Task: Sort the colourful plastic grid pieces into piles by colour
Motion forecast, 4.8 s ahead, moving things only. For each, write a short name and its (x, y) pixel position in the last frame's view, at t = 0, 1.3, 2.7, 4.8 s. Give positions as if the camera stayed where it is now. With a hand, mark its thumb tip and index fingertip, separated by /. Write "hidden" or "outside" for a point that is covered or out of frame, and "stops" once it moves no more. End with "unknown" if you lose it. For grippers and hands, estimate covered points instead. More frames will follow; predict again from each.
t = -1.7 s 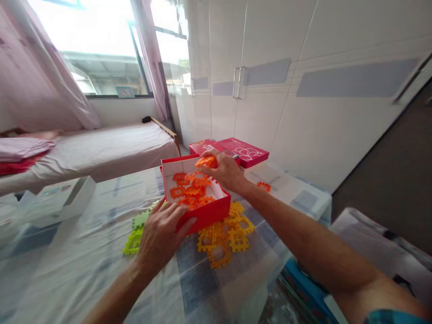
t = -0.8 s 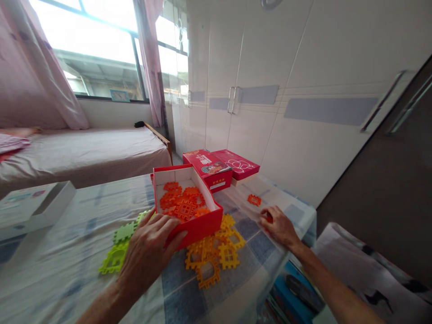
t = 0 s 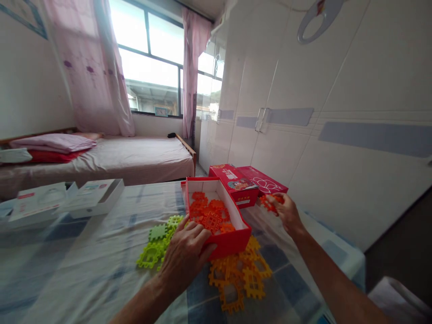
red shoebox base: (216, 216) (315, 216) (324, 246) (324, 246)
white, teal and red shoebox lid: hidden (205, 206) (205, 206) (318, 225)
left hand: (214, 243)/(210, 246) (196, 227)/(198, 205) (175, 218)/(174, 211) (176, 224)/(175, 221)

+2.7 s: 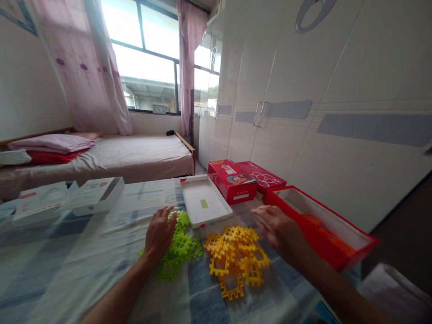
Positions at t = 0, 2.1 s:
white, teal and red shoebox lid: (205, 201) (316, 216)
left hand: (175, 212)/(174, 205) (177, 217)/(176, 215)
right hand: (272, 224)/(264, 214) (349, 225)/(376, 216)

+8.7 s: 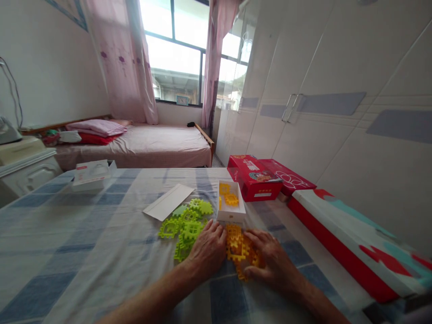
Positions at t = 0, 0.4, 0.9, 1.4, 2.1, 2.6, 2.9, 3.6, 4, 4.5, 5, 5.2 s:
yellow square grid frame: (235, 243) (238, 241) (249, 198) (253, 217) (253, 217) (253, 217) (253, 217) (254, 216) (252, 216) (260, 211) hidden hidden
bunch of yellow grid pieces: hidden hidden (263, 250) (263, 250) (259, 246) (259, 234) (249, 221) (230, 198) stops
yellow grid piece: hidden hidden (236, 233) (236, 233) (236, 233) (236, 233) (236, 233) (236, 233) (236, 229) (230, 202) hidden hidden
left hand: (225, 242)/(228, 237) (223, 240)/(230, 228) (218, 242)/(230, 220) (220, 240)/(229, 221) (228, 246)/(236, 242) (226, 247)/(233, 243) (225, 247)/(233, 245) (225, 244)/(232, 244) (225, 238)/(234, 233) (227, 212)/(233, 201) (227, 215)/(231, 210) (226, 212)/(229, 207)
right hand: (248, 267)/(244, 235) (254, 250)/(249, 242) (256, 204)/(256, 208) (258, 243)/(255, 215) (259, 262)/(253, 228) (259, 246)/(254, 229) unknown

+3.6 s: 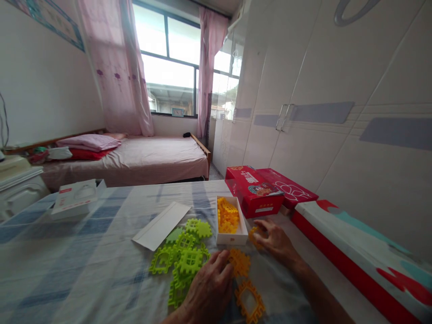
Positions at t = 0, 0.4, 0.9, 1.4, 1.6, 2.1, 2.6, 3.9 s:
white box lid with printed label: (161, 225) (161, 225) (161, 225) (161, 225) (161, 225) (167, 221) (166, 222) (230, 211)
yellow grid piece: (238, 262) (238, 256) (230, 222) hidden hidden hidden hidden hidden
solid yellow square piece: hidden hidden (241, 264) (241, 264) (241, 264) (239, 270) (232, 226) hidden
left hand: (227, 275)/(234, 274) (226, 269)/(236, 263) (227, 236)/(233, 221) (227, 238)/(231, 231) (225, 234)/(228, 228) (169, 225)/(162, 217) (172, 229)/(159, 219) (226, 208)/(233, 213)
right hand: (255, 233)/(253, 222) (253, 242)/(249, 231) (259, 220)/(259, 221) (252, 306)/(240, 253) (251, 313)/(238, 255) (253, 284)/(246, 267) (245, 253)/(246, 235) (238, 219)/(240, 204)

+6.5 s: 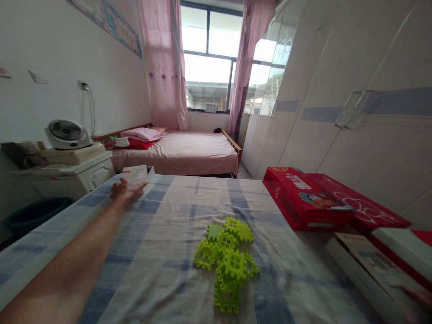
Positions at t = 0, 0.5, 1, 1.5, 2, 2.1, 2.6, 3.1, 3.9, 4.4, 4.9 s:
small white box base: (361, 281) (361, 281) (361, 281) (361, 281) (361, 281) (361, 281) (428, 299) (380, 283) (398, 318) stops
white box lid with printed label: (378, 270) (378, 270) (378, 270) (378, 270) (378, 270) (378, 270) (392, 282) (400, 289) (423, 303) stops
small white box base: (140, 183) (143, 180) (212, 184) (314, 242) (301, 258) (299, 261) (301, 270) stops
white box lid with red logo: (134, 176) (136, 175) (200, 181) (304, 255) (303, 239) (270, 214) (228, 214) (209, 210) (196, 216) stops
bunch of green grid pieces: (232, 270) (232, 270) (232, 270) (232, 270) (232, 270) (232, 270) (232, 270) (232, 270) (232, 270) (229, 264) (288, 234)
left hand: (150, 180)/(124, 181) (148, 182)/(129, 182) (193, 197)/(184, 181) (269, 268)/(259, 230) (234, 238)/(250, 220) (220, 225)/(233, 206) (207, 220)/(212, 206) (198, 219)/(205, 202) (201, 227)/(205, 217) stops

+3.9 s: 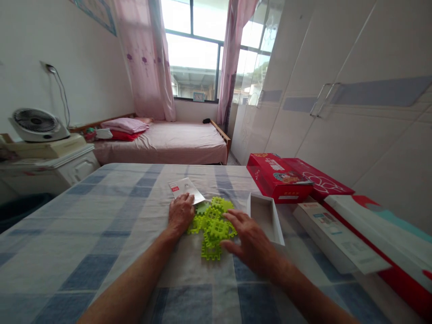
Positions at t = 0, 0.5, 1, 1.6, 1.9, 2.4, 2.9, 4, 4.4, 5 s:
bunch of green grid pieces: (216, 232) (214, 230) (260, 203) (263, 222) (263, 222) (263, 222) (263, 222) hidden hidden hidden
bunch of green grid pieces: (221, 206) (221, 206) (221, 206) (214, 210) (216, 211) (219, 208) (263, 200) (262, 218) hidden hidden
bunch of green grid pieces: (197, 223) (197, 223) (197, 223) (197, 223) (197, 223) (197, 223) (197, 223) (198, 214) (243, 198) (261, 213)
left hand: (191, 206)/(194, 198) (191, 206)/(194, 198) (191, 205)/(194, 198) (189, 204)/(192, 194) (190, 204)/(192, 194) (189, 204)/(192, 194) (188, 203)/(191, 193) (184, 202)/(187, 189) stops
right hand: (225, 245)/(222, 219) (219, 238)/(209, 224) (260, 211)/(256, 197) (211, 228)/(212, 197) (217, 222)/(216, 198) (224, 213)/(217, 204) (268, 205)/(261, 199) (201, 225)/(197, 208) (246, 206)/(239, 193) (223, 235)/(221, 210)

